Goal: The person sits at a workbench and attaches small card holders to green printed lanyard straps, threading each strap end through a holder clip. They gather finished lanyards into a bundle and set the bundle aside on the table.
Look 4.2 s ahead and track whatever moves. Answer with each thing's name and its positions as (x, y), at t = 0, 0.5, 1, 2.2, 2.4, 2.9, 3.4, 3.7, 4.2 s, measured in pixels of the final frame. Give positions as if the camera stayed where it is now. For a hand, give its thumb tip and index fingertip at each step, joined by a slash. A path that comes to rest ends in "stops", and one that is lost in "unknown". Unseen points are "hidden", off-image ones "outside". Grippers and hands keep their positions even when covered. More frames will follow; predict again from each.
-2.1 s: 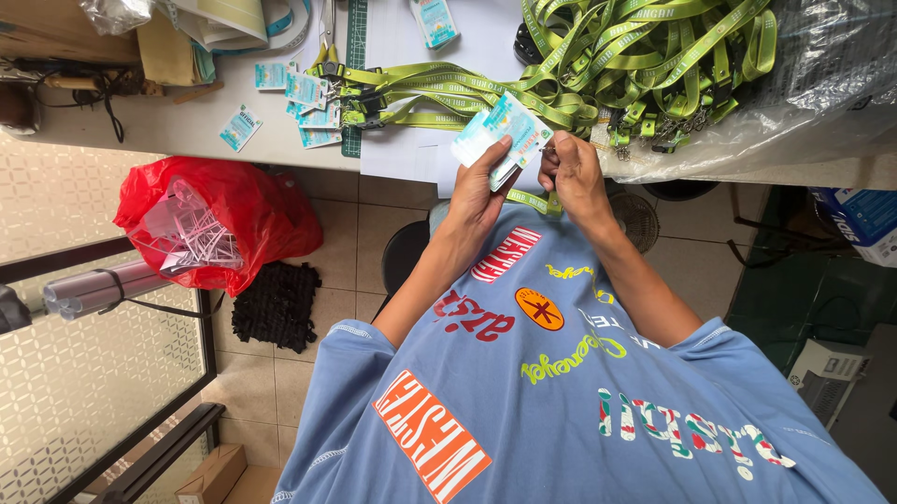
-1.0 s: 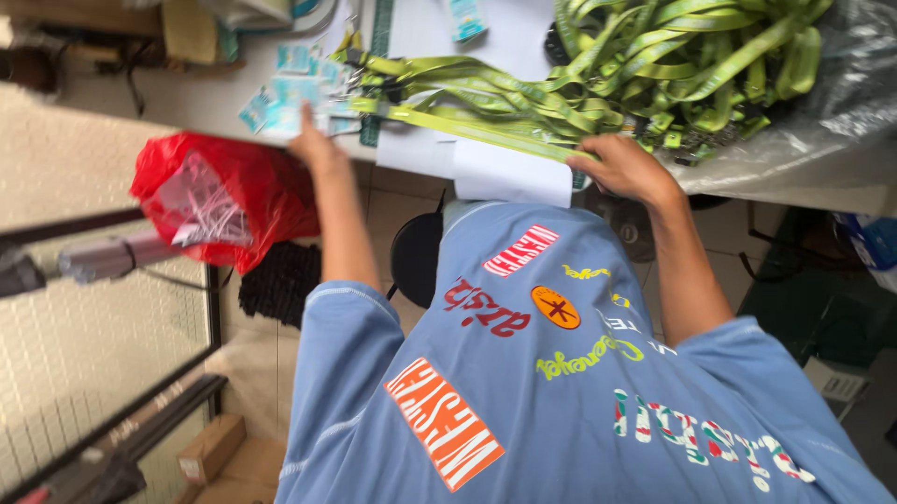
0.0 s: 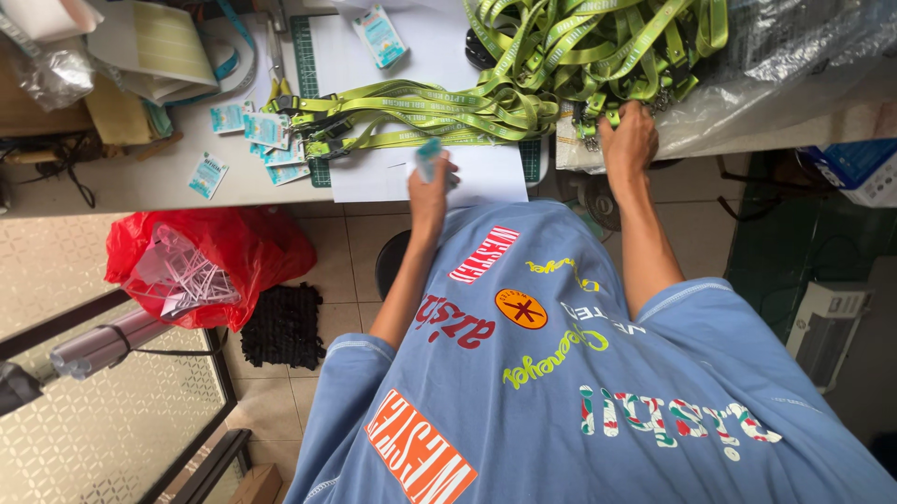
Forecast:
stack of turquoise and white cards: (428, 158) (447, 176) (459, 196) (485, 212) (484, 208) (470, 179) (482, 191) (350, 174) (254, 219)
green printed lanyard: (617, 112) (717, 103) (610, 361) (500, 239) (498, 234) (499, 228) (492, 231) (460, 205) (432, 168)
left hand: (443, 153)/(450, 162) (463, 175)/(466, 181) (482, 200)/(489, 200) (499, 204)/(496, 195) (499, 205)/(495, 196) (468, 182)/(472, 169) (474, 192)/(478, 188) (360, 170)/(360, 156) (250, 198)/(275, 203)
right hand: (600, 117)/(623, 109) (724, 89)/(747, 80) (643, 266)/(651, 239) (508, 190)/(503, 198) (512, 183)/(508, 187) (519, 178)/(520, 169) (511, 184)/(516, 175) (502, 210)/(511, 203) (499, 160)/(507, 146)

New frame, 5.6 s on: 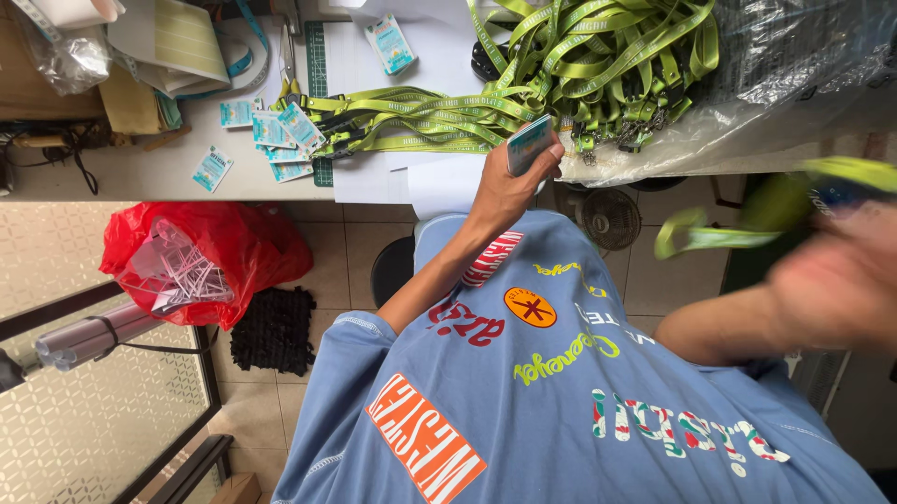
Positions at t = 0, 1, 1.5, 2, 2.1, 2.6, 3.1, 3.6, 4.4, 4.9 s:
stack of turquoise and white cards: (530, 144) (533, 170) (491, 136) (519, 144) (518, 143) (228, 144) (298, 159) (482, 164) (489, 156) (485, 155)
green printed lanyard: (771, 210) (550, 188) (543, 175) (544, 163) (544, 163) (454, 139) (437, 118) (437, 118) hidden hidden
green printed lanyard: hidden hidden hidden hidden hidden hidden (641, 97) (595, 97) (683, 41) (700, 155)
left hand: (561, 148)/(560, 151) (544, 161)/(545, 138) (485, 126)/(507, 112) (513, 138)/(517, 139) (511, 137)/(514, 137) (238, 116)/(235, 112) (295, 132)/(304, 136) (502, 167)/(490, 170) (508, 160)/(499, 164) (508, 157)/(501, 164)
right hand: (833, 223)/(838, 202) (561, 139)/(554, 161) (567, 122)/(561, 121) (571, 116)/(566, 112) (566, 114)/(564, 110) (551, 148)/(561, 150) (634, 109)/(636, 104) (584, 102)/(598, 99) (754, 54)/(750, 60) unknown

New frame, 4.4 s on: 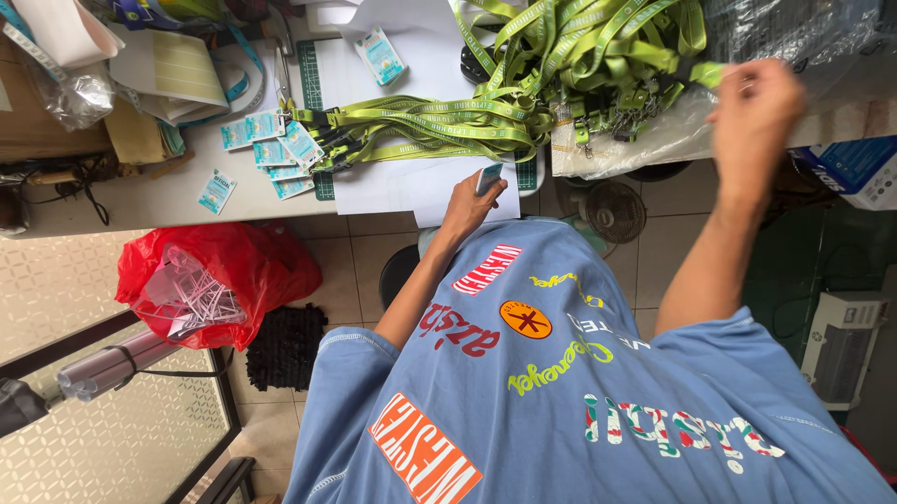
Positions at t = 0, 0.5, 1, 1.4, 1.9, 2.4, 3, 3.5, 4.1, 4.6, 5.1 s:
stack of turquoise and white cards: (489, 178) (486, 177) (478, 175) (499, 171) (527, 215) (481, 168) (509, 171) (289, 180) (333, 187) (433, 169) (460, 164)
green printed lanyard: (666, 62) (690, 183) (714, 310) (573, 268) (558, 212) (555, 195) (550, 201) (471, 185) (428, 159) (428, 159) hidden
green printed lanyard: hidden hidden hidden hidden hidden hidden hidden hidden (597, 119) (670, 68) (726, 233)
left hand: (508, 181)/(500, 184) (507, 178)/(501, 184) (475, 171)/(498, 167) (533, 182)/(529, 166) (536, 201)/(536, 183) (477, 163)/(494, 139) (507, 168)/(509, 165) (298, 163)/(295, 157) (324, 162)/(336, 162) (451, 163)/(459, 172) (478, 160)/(486, 158)

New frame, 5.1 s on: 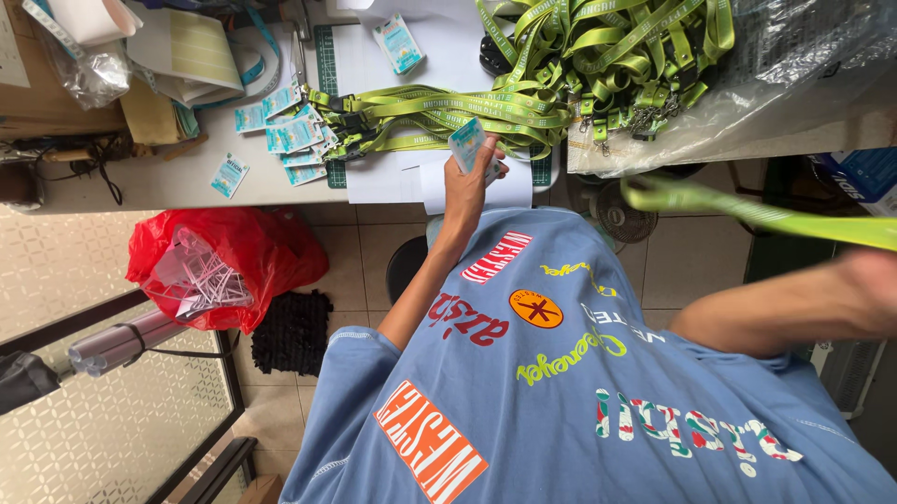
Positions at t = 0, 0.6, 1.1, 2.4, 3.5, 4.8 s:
stack of turquoise and white cards: (469, 146) (503, 148) (503, 147) (506, 141) (252, 178) (459, 143)
green printed lanyard: (757, 213) (574, 176) (572, 169) (558, 194) (461, 116) (429, 117)
left hand: (489, 142)/(498, 141) (538, 154)/(542, 145) (541, 160)/(538, 147) (517, 144)/(514, 131) (244, 148)/(266, 153) (477, 139)/(488, 142)
right hand: (858, 196)/(873, 189) (549, 177)/(566, 158) (556, 164)/(555, 152) (581, 138)/(562, 167) (564, 117)/(571, 109) outside/(896, 151)

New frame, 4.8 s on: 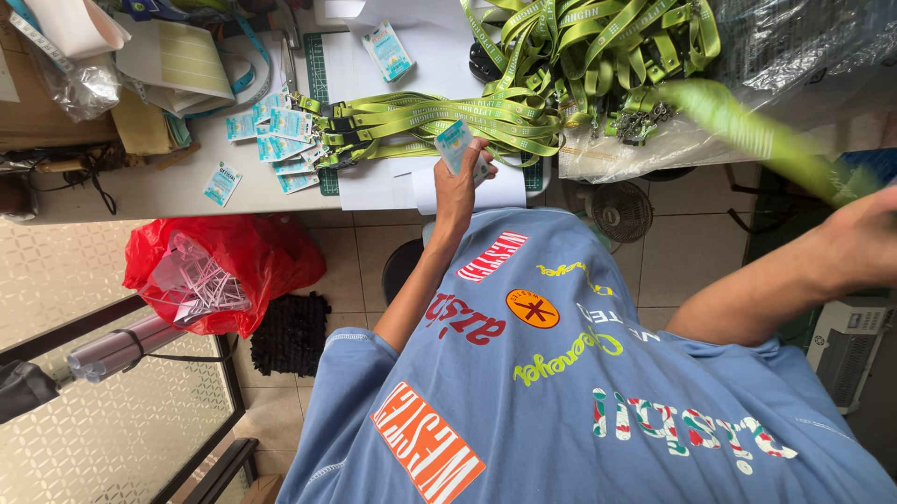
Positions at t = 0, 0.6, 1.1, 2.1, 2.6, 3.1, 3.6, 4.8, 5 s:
stack of turquoise and white cards: (458, 148) (508, 147) (502, 162) (511, 161) (498, 152) (493, 154) (477, 151) (409, 182) (430, 177)
green printed lanyard: (750, 129) (579, 155) (546, 184) (544, 180) (531, 184) (529, 180) (528, 185) (410, 113) (410, 113)
left hand: (476, 144)/(487, 146) (541, 153)/(542, 145) (532, 160)/(532, 152) (515, 162)/(522, 160) (503, 156)/(506, 152) (498, 155)/(501, 153) (490, 154)/(491, 145) (398, 172)/(423, 165) (425, 170)/(447, 160)
right hand: outside/(892, 146) (538, 177)/(538, 110) (556, 135)/(547, 131) (562, 135)/(562, 125) (535, 143)/(534, 132) (531, 149)/(545, 142) (522, 150)/(537, 140) (541, 86)/(557, 77) (541, 84)/(557, 75)

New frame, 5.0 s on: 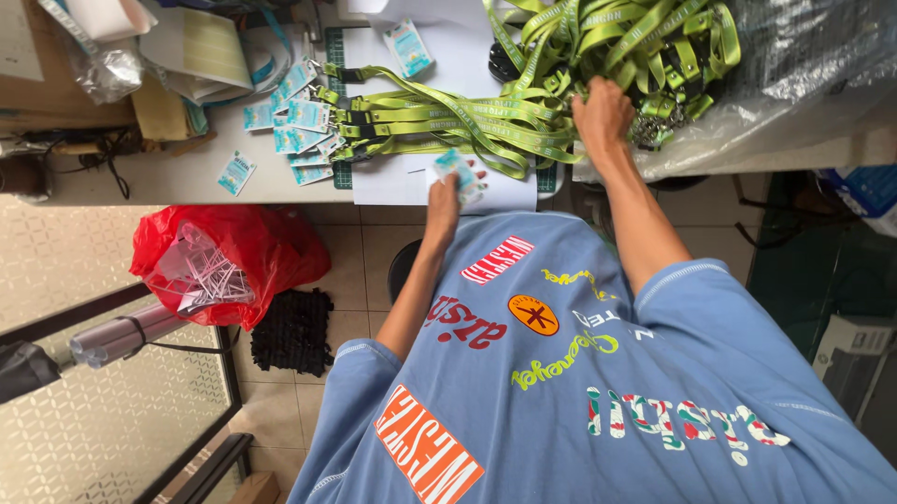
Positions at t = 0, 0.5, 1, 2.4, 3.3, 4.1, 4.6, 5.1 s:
stack of turquoise and white cards: (454, 176) (470, 166) (491, 162) (495, 161) (271, 152) (418, 175) (445, 180) (466, 163)
green printed lanyard: (603, 73) (719, 32) (665, 292) (551, 203) (458, 165) (422, 155) stops
green printed lanyard: hidden hidden hidden hidden hidden (624, 104) (677, 63) (790, 206)
left hand: (450, 169)/(472, 160) (462, 164)/(488, 154) (487, 158)/(506, 148) (494, 159)/(500, 152) (270, 129)/(275, 125) (415, 158)/(436, 164) (454, 170)/(469, 176) (478, 161)/(497, 162)
right hand: (572, 88)/(590, 79) (814, 47)/(815, 37) (861, 235)/(851, 223) (574, 151)/(561, 174) (526, 181)/(546, 179) (604, 110)/(619, 116) (742, 69)/(738, 73) outside/(865, 272)

